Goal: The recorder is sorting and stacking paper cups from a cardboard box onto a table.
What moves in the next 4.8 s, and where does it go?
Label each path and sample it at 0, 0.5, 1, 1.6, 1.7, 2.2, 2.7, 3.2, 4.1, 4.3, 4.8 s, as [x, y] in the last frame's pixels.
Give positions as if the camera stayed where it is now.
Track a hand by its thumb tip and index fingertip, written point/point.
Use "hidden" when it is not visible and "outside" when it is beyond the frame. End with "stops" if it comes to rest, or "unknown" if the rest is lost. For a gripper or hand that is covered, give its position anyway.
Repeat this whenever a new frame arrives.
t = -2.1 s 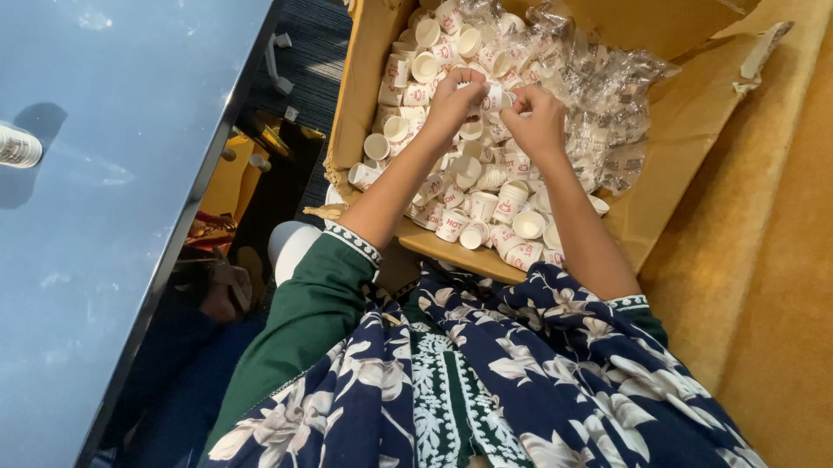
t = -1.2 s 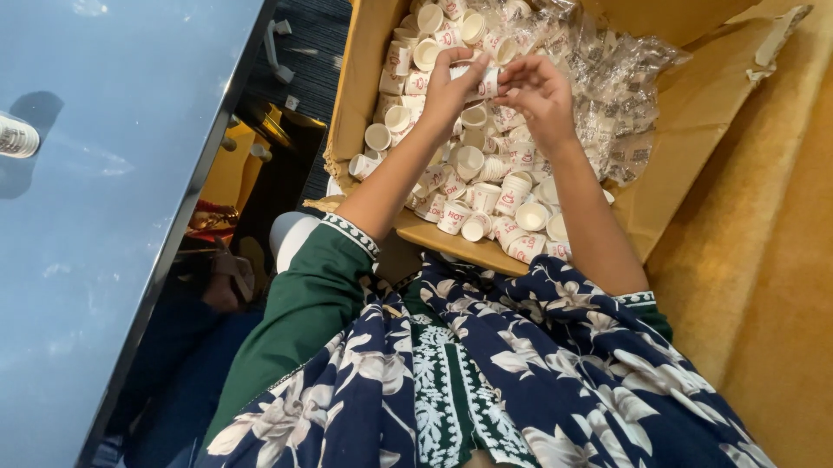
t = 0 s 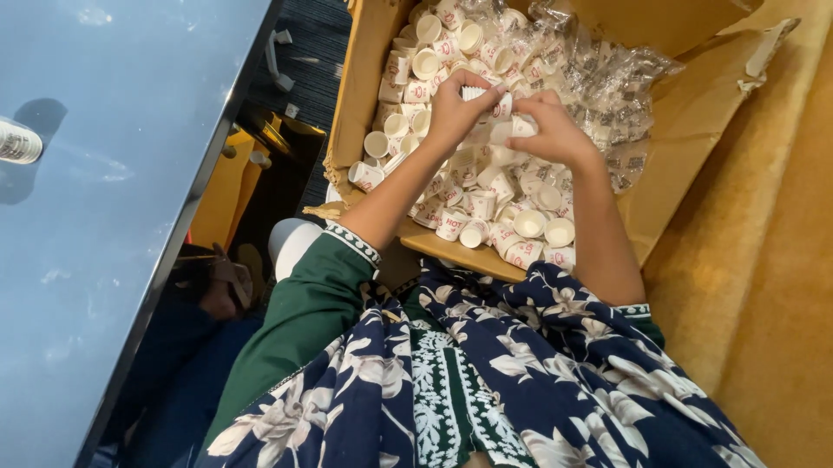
stack of nested white paper cups: [485, 100] [482, 95] [482, 100] [489, 97] [490, 96] [479, 86] [479, 89] [482, 95] [485, 95] [486, 77] [466, 72]
white paper cup with red print: [523, 127] [544, 90] [518, 90] [516, 85] hidden hidden hidden hidden hidden hidden hidden
white paper cup with red print: hidden hidden hidden hidden hidden [489, 169] [506, 127] [548, 76] [508, 88] hidden hidden
left hand: [501, 89]/[485, 89] [493, 80]/[482, 85] [492, 77]/[492, 83] [501, 85]/[503, 76] [498, 83]/[492, 79] [490, 75]/[479, 74] [490, 78]/[479, 76] [487, 77]/[484, 79] [490, 70]/[494, 76] [492, 68]/[489, 62] [472, 62]/[468, 62]
right hand: [508, 146]/[511, 105] [531, 104]/[550, 70] [512, 99]/[519, 63] [512, 97]/[514, 63] [510, 96]/[509, 65] [489, 180]/[487, 161] [500, 153]/[506, 121] [535, 86]/[557, 52] [501, 92]/[506, 65] [512, 85]/[518, 61] [458, 187]/[452, 171]

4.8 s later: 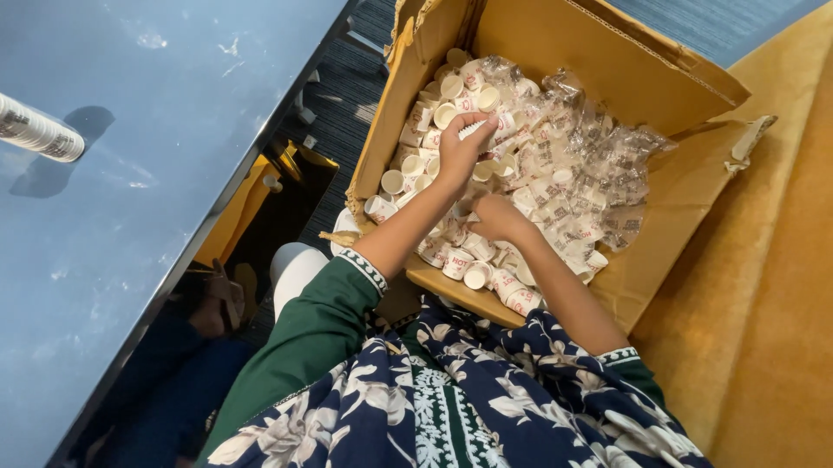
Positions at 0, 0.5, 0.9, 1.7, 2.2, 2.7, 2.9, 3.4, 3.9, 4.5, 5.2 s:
stack of nested white paper cups: [485, 127] [495, 134] [494, 134] [500, 139] [479, 120] [489, 126] [496, 133] [508, 149] [516, 158] [484, 120] [481, 123]
white paper cup with red print: hidden [510, 185] [530, 175] [546, 141] hidden hidden hidden hidden hidden hidden hidden
white paper cup with red print: hidden hidden hidden hidden hidden [498, 180] [509, 170] [545, 148] hidden hidden hidden
left hand: [493, 120]/[488, 119] [503, 128]/[496, 125] [504, 126]/[496, 123] [510, 131]/[509, 133] [489, 114]/[482, 110] [499, 121]/[491, 116] [506, 131]/[501, 124] [516, 135]/[513, 136] [518, 141]/[522, 152] [485, 112]/[487, 114] [486, 117]/[485, 117]
right hand: [467, 230]/[462, 215] [501, 201]/[506, 157] [519, 188]/[522, 163] [542, 142]/[544, 122] [459, 230]/[464, 204] [500, 190]/[509, 185] [500, 188]/[516, 173] [531, 164]/[541, 133] [521, 176]/[524, 141] [457, 244]/[454, 216] [458, 236]/[447, 208]

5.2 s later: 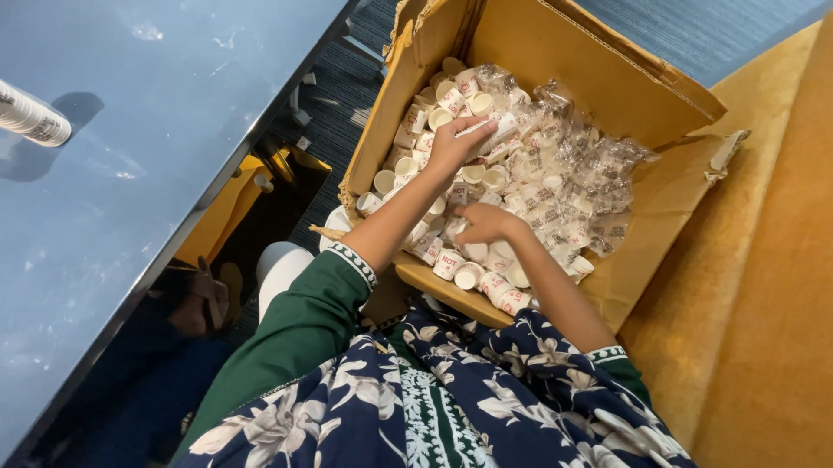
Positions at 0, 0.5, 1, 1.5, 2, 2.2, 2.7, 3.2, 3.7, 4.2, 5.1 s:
stack of nested white paper cups: [488, 131] [522, 152] [500, 122] [482, 125] [505, 139] [517, 163] [519, 178] [498, 139] [494, 138] [516, 163] [502, 135]
white paper cup with red print: [457, 227] [548, 138] hidden hidden hidden hidden hidden hidden hidden hidden hidden
white paper cup with red print: hidden hidden hidden [463, 207] [529, 160] [541, 165] hidden hidden hidden hidden hidden
white paper cup with red print: hidden hidden hidden hidden hidden hidden hidden hidden [476, 211] [557, 147] hidden
left hand: [493, 125]/[491, 125] [515, 143]/[517, 146] [501, 119]/[502, 108] [482, 122]/[484, 112] [502, 133]/[508, 125] [523, 159]/[526, 153] [530, 190]/[531, 176] [509, 127]/[504, 140] [505, 128]/[505, 139] [529, 158]/[530, 162] [513, 129]/[515, 136]
right hand: [458, 240]/[448, 213] [545, 137]/[553, 132] [511, 148]/[533, 128] [455, 224]/[464, 213] [513, 170]/[538, 147] [520, 179]/[535, 155] [539, 176]/[538, 132] [475, 209]/[481, 186] [477, 214]/[481, 207] [561, 151]/[570, 155] [452, 243]/[450, 222]

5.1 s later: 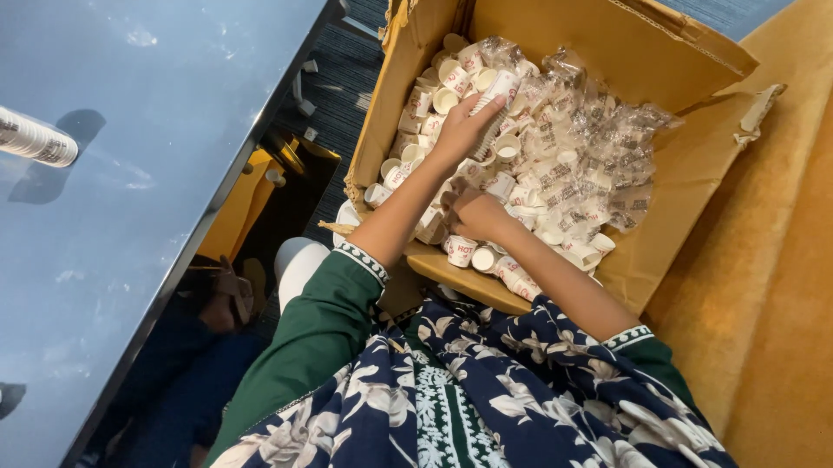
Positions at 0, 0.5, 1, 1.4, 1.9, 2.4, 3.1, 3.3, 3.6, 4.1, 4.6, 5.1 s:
stack of nested white paper cups: [491, 107] [488, 108] [491, 110] [494, 113] [497, 108] [514, 148] [499, 107] [498, 108] [503, 108] [501, 111] [501, 122] [515, 149]
white paper cup with red print: hidden hidden hidden [513, 163] [553, 140] [543, 126] hidden hidden hidden hidden hidden hidden
white paper cup with red print: hidden hidden hidden hidden hidden hidden hidden hidden hidden [445, 235] [491, 196] [582, 120]
left hand: [501, 99]/[505, 106] [496, 99]/[499, 106] [499, 101]/[502, 100] [502, 103]/[508, 102] [503, 99]/[509, 105] [526, 138]/[526, 129] [502, 98]/[507, 104] [501, 97]/[506, 103] [506, 102]/[510, 107] [506, 102]/[509, 109] [508, 112]/[511, 110] [528, 143]/[531, 141]
right hand: [451, 225]/[447, 203] [452, 228]/[443, 210] [452, 225]/[441, 199] [503, 172]/[511, 144] [537, 151]/[546, 119] [540, 132]/[545, 108] [461, 232]/[455, 215] [457, 238]/[448, 214] [445, 243]/[434, 220] [442, 247]/[430, 225] [492, 199]/[485, 180] [604, 114]/[604, 104]

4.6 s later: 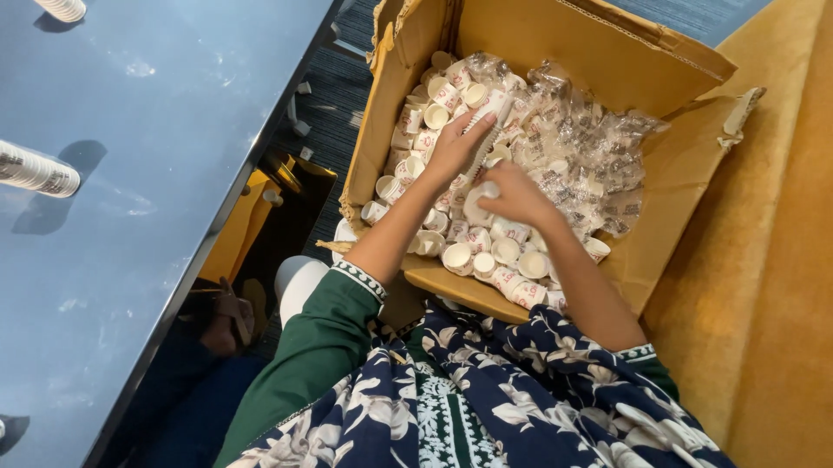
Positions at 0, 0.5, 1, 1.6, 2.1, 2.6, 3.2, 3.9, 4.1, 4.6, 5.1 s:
stack of nested white paper cups: [485, 127] [501, 153] [466, 138] [450, 132] [446, 127] [465, 106] [490, 141] [491, 140] [490, 162] [490, 143] [486, 143]
white paper cup with red print: [482, 200] [564, 120] hidden hidden hidden hidden hidden hidden hidden hidden hidden
white paper cup with red print: hidden hidden hidden hidden hidden hidden hidden [518, 186] [538, 145] [511, 124] hidden
left hand: [491, 117]/[495, 115] [513, 147]/[516, 144] [470, 114]/[467, 119] [452, 110]/[443, 110] [447, 104]/[442, 103] [473, 103]/[465, 96] [493, 133]/[496, 130] [499, 138]/[500, 137] [501, 154]/[499, 152] [492, 141]/[489, 125] [492, 137]/[495, 134]
right hand: [483, 203]/[475, 185] [585, 113]/[584, 103] [495, 168]/[500, 148] [502, 221]/[507, 191] [466, 191]/[467, 188] [460, 199]/[459, 174] [540, 138]/[553, 121] [515, 195]/[519, 177] [536, 143]/[549, 130] [546, 126]/[541, 96] [493, 177]/[500, 168]

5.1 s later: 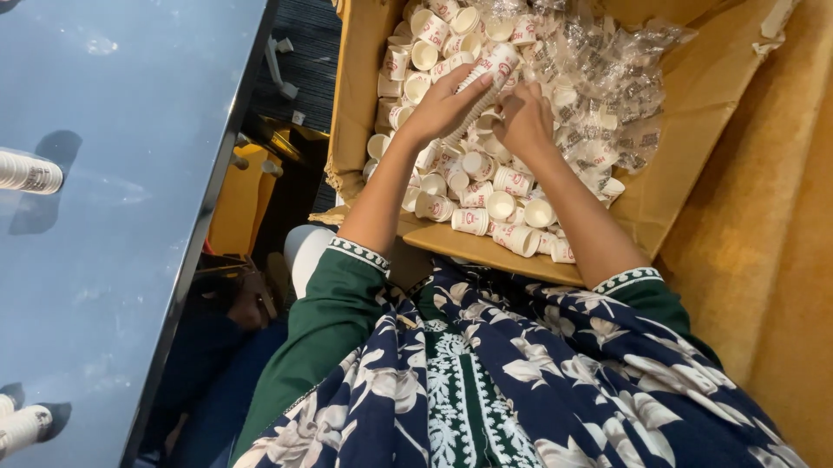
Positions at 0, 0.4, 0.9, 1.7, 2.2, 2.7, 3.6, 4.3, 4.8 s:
stack of nested white paper cups: [482, 86] [479, 98] [482, 81] [484, 71] [482, 68] [495, 76] [493, 78] [487, 81] [480, 74]
clear plastic sleeve: hidden hidden [573, 53] [571, 29] [606, 31] [607, 30] [563, 24] [541, 35] [519, 29]
left hand: [487, 78]/[492, 74] [494, 84]/[492, 85] [487, 69]/[491, 64] [475, 56]/[500, 42] [467, 49]/[491, 64] [486, 60]/[506, 77] [484, 66]/[496, 78] [494, 74]/[487, 92] [485, 67]/[479, 75]
right hand: [494, 123]/[501, 112] [529, 59]/[539, 59] [572, 63]/[579, 50] [577, 42]/[606, 21] [637, 17]/[628, 27] [620, 13]/[640, 10] [543, 50]/[549, 52] [524, 64]/[528, 62] [502, 87]/[501, 80]

